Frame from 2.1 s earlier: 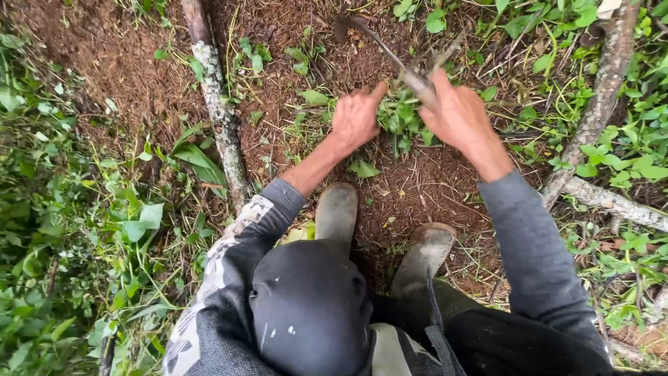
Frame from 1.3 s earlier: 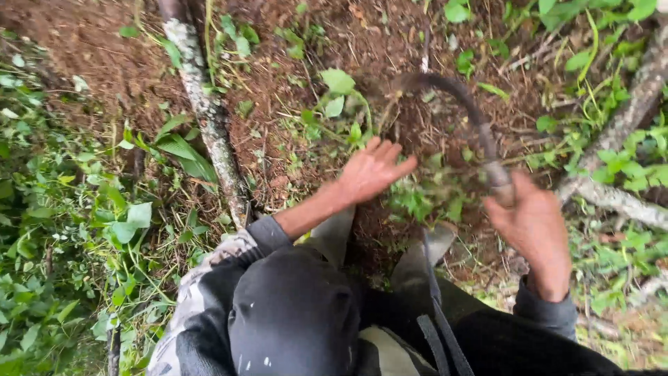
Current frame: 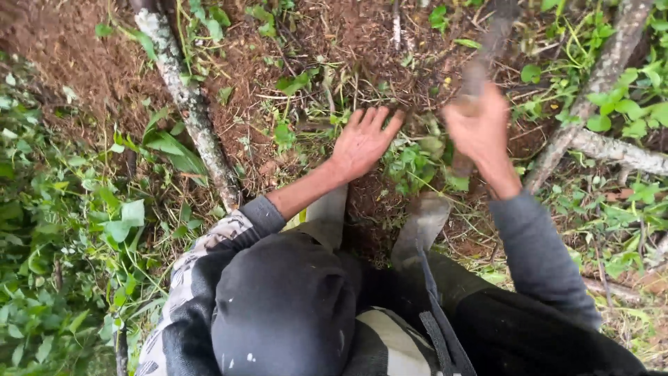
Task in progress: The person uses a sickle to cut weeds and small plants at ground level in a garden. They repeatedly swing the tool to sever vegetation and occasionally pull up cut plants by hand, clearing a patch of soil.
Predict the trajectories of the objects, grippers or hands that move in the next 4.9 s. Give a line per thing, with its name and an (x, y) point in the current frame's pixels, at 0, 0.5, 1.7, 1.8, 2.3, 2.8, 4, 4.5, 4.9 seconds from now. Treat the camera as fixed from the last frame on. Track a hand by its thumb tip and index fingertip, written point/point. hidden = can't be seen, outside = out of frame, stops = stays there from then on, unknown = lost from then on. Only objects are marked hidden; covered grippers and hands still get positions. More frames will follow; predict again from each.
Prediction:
curved sickle with wooden handle: (483, 63) (439, 113) (628, 125) (553, 145) (566, 142) (565, 116) (580, 45) outside (604, 5)
small clump of leafy weeds: (412, 162) (411, 146) (488, 135) (488, 135) (488, 135) (488, 135) hidden hidden hidden
left hand: (365, 137)/(398, 118) (357, 119)/(399, 90) (458, 60)/(489, 59) (454, 55)/(486, 54) (422, 80)/(453, 77) (439, 82)/(469, 77) outside outside outside
right hand: (452, 110)/(457, 94) (455, 154)/(451, 140) (562, 161)/(577, 151) (510, 189)/(517, 179) (519, 179)/(527, 171) (518, 148)/(519, 149) (523, 102)/(532, 94) (585, 105)/(639, 51) (568, 69)/(558, 57)

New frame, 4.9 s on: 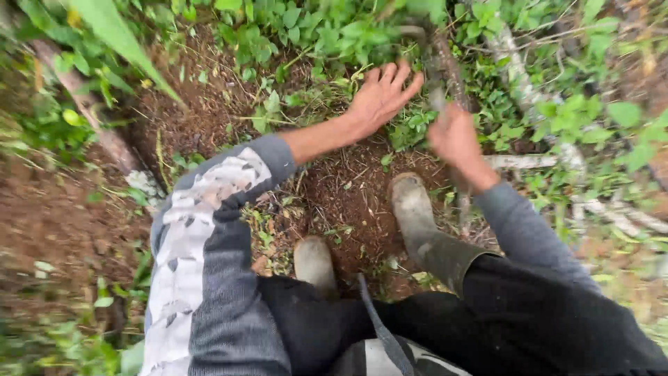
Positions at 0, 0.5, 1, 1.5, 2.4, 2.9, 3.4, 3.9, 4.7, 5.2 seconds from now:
curved sickle with wooden handle: (437, 94) (485, 76) (473, 82) (495, 103) (480, 45) (417, 73) (441, 75) (439, 74) (450, 66) (440, 69)
dry tan leaf husk: (427, 23) (427, 23) (376, 1) (344, 9) (301, 32) (301, 47) (262, 96) (205, 88) stops
large bunch of green weeds and vines: hidden (368, 28) (376, 12) (356, 20) (317, 27) (323, 34) (307, 65) (323, 64) (312, 64) (297, 63)
left hand: (388, 88)/(423, 71) (391, 64)/(431, 61) (377, 54)/(383, 37) (350, 49)/(347, 53) (327, 62)/(334, 59) (325, 69)/(354, 21) (311, 108)/(321, 87) (362, 92)/(397, 54) (337, 72)/(344, 75) (325, 75)/(332, 78)
right hand: (439, 128)/(430, 124) (462, 113)/(468, 107) (470, 118)/(465, 107) (498, 147)/(497, 138) (460, 89)/(464, 80) (422, 108)/(418, 109) (441, 117)/(443, 105) (435, 117)/(441, 112) (446, 104)/(449, 98) (432, 110)/(431, 103)

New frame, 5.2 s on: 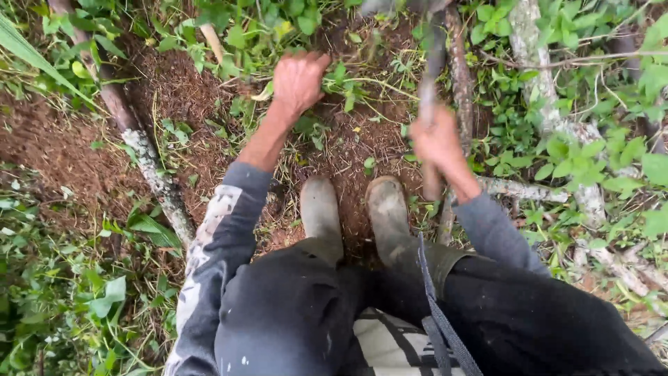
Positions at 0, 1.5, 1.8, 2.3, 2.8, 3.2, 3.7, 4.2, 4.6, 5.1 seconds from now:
curved sickle with wooden handle: (429, 84) (365, 69) (329, 87) (320, 74) (348, 88) (340, 122) (340, 100) (292, 116) (266, 82) (326, 90)
dry tan leaf husk: (212, 40) (212, 40) (212, 40) (212, 40) (201, 94) (180, 136) (195, 113) (200, 160) (192, 157) (153, 84)
large bunch of green weeds and vines: (282, 47) (260, 64) (256, 69) (221, 66) (261, 82) (246, 109) (239, 124) (242, 143) (234, 131) (236, 84)
left hand: (310, 65)/(319, 69) (277, 94)/(284, 90) (283, 102)/(279, 88) (259, 87)/(245, 10) (276, 97)/(266, 90) (252, 114)/(248, 110) (293, 173)/(259, 107) (242, 179)/(244, 133) (240, 163)/(229, 119) (217, 95)/(232, 66)
right hand: (412, 127)/(412, 119) (368, 124)/(372, 113) (341, 142)/(350, 121) (330, 131)/(342, 105) (359, 134)/(361, 113) (358, 161)/(361, 152) (350, 146)/(359, 129) (317, 145)/(314, 136) (287, 112)/(284, 100) (349, 135)/(348, 124)

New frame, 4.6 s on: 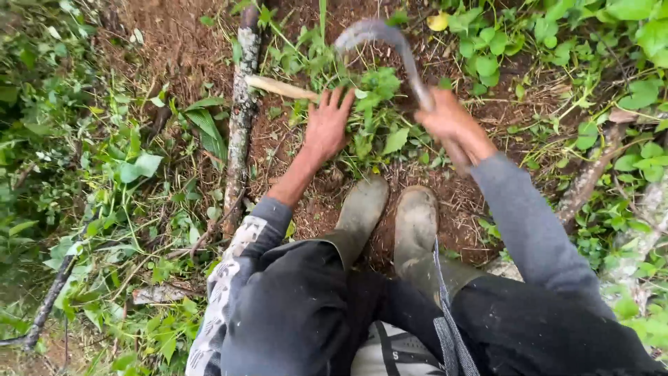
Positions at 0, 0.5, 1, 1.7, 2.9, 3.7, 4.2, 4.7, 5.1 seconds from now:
curved sickle with wooden handle: (416, 81) (469, 128) (623, 150) (568, 151) (564, 152) (573, 132) (614, 113) (512, 126) (538, 109)
dry tan leaf husk: (280, 88) (315, 8) (326, 34) hidden (310, 27) stops
large bunch of green weeds and vines: (355, 104) (422, 85) (413, 104) (450, 140) hidden hidden hidden hidden hidden
thin brown twig: hidden hidden hidden hidden (555, 45) (487, 73) (442, 74) stops
left hand: (335, 132)/(354, 87) (383, 75)/(421, 61) (384, 115)/(405, 80) (539, 93)/(554, 99) (501, 24)/(481, 44) (431, 62)/(439, 40) (489, 41)/(483, 38) (456, 29)/(441, 44) (428, 36)/(414, 45)
right hand: (416, 121)/(418, 106) (459, 180)/(465, 170) (563, 175)/(584, 168) (523, 193)/(532, 182) (523, 185)/(530, 183) (529, 166)/(536, 160) (558, 140)/(561, 135) (489, 167)/(494, 162) (513, 159)/(520, 145)

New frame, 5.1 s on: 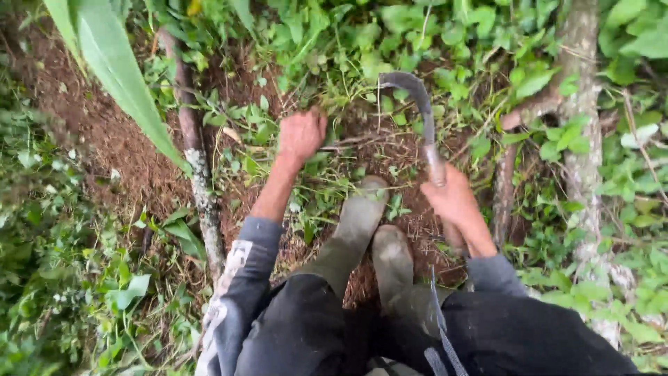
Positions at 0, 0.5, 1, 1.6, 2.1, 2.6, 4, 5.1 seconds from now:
curved sickle with wooden handle: (430, 143) (461, 126) (440, 76) (402, 92) (402, 122) (392, 78) (360, 70) (396, 122)
handful of green vine weeds: hidden (330, 67) (313, 43) (331, 61) (311, 88) (290, 112) (272, 137) (300, 132)
left hand: (321, 117)/(316, 124) (302, 112)/(298, 106) (370, 99)/(328, 46) (329, 89)/(335, 77) (311, 108)/(320, 105) (284, 131)/(291, 129) (275, 154)/(282, 147) (301, 136)/(313, 130)
right hand: (427, 190)/(431, 175) (438, 173)/(446, 162) (436, 124)/(444, 122) (397, 136)/(399, 127) (404, 166)/(407, 153) (378, 123)/(383, 114) (353, 110)/(354, 100) (387, 164)/(387, 167)

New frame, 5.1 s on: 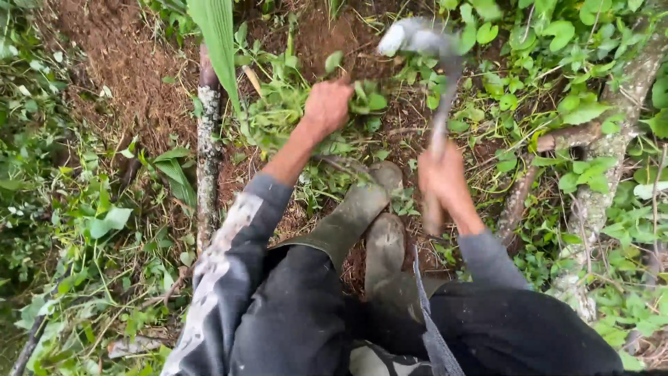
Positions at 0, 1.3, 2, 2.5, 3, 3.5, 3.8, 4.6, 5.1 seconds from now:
curved sickle with wooden handle: (441, 115) (570, 188) (565, 150) (612, 137) (528, 168) (558, 186) (541, 193) (564, 221) (542, 198)
handful of green vine weeds: (334, 99) (337, 83) (337, 83) hidden hidden hidden hidden hidden hidden
small tuft of green weeds: hidden hidden hidden hidden hidden (524, 126) (489, 112) (501, 154) (429, 101)
left hand: (332, 104)/(345, 101) (426, 115)/(411, 119) (538, 112)/(569, 116) (485, 58)/(482, 45) (422, 66)/(428, 54) (505, 145)/(534, 73) (467, 96)/(476, 87) (485, 144)/(527, 99) (470, 139)/(488, 130)
right hand: (419, 154)/(418, 157) (519, 217)/(531, 216) (520, 181)/(525, 173) (579, 152)/(560, 153) (506, 186)/(488, 194) (532, 213)/(515, 217) (513, 213)/(499, 221) (532, 237)/(522, 240) (514, 219)/(509, 222)

